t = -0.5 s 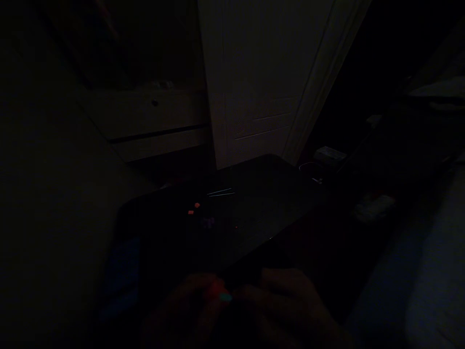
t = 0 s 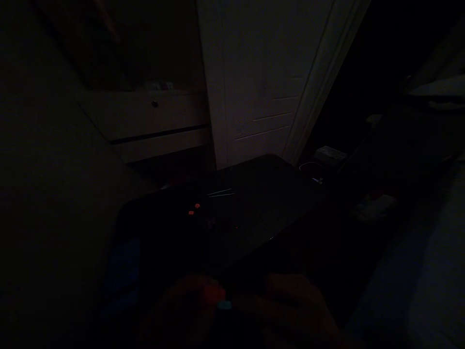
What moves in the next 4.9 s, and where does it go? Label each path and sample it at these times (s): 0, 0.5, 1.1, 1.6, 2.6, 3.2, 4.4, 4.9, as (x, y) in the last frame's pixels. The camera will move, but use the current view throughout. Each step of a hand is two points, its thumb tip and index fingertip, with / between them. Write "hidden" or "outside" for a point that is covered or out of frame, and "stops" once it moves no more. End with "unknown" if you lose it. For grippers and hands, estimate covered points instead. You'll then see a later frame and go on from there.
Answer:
small orange block: hidden (214, 296) (211, 259) (211, 265) (213, 272) stops
small metal-tipped tool: (225, 304) (225, 305) (222, 258) (221, 262) (225, 267) (223, 264) stops
right hand: (255, 327)/(231, 300) (253, 320)/(234, 299) (230, 265)/(221, 260) (227, 264)/(220, 264) (228, 274)/(220, 280) (227, 265)/(219, 268) (227, 266)/(221, 269) (228, 267)/(221, 272)

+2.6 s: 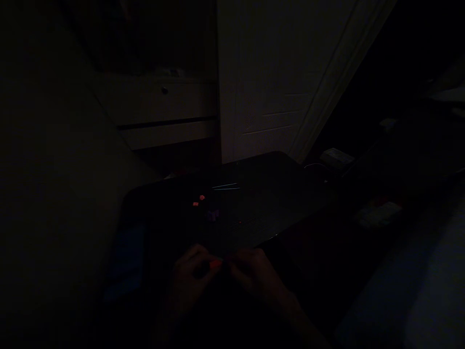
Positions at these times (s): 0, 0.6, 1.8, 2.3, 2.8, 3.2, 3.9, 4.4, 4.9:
right hand: (229, 266)/(221, 271) (229, 257)/(221, 260) (229, 258)/(223, 261) (230, 260)/(224, 264) stops

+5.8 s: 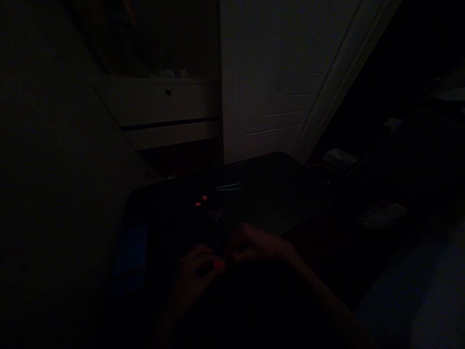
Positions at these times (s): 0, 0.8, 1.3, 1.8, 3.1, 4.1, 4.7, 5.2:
left hand: (222, 266)/(222, 264) (222, 264)/(223, 265) (222, 266)/(222, 265) (222, 265)/(223, 264) (222, 266)/(222, 264) (218, 258)/(217, 253) stops

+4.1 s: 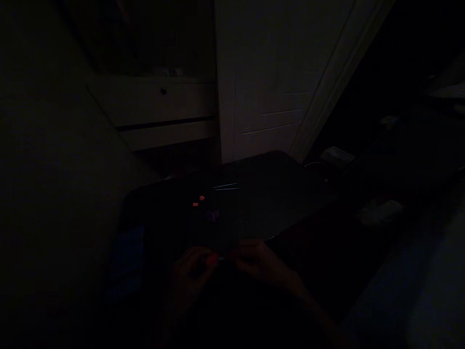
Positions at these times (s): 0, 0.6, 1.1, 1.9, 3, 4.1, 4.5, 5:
small metal-tipped tool: (223, 258) (222, 255) (221, 257) (222, 259) (221, 254) (223, 255) (223, 251) (224, 247)

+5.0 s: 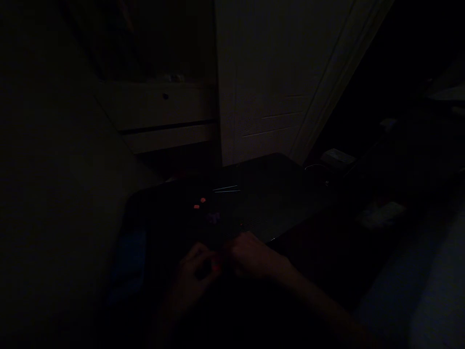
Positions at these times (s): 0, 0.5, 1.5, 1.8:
right hand: (230, 263)/(225, 264) (232, 249)/(226, 251) (228, 253)/(222, 258) (228, 255)/(225, 262)

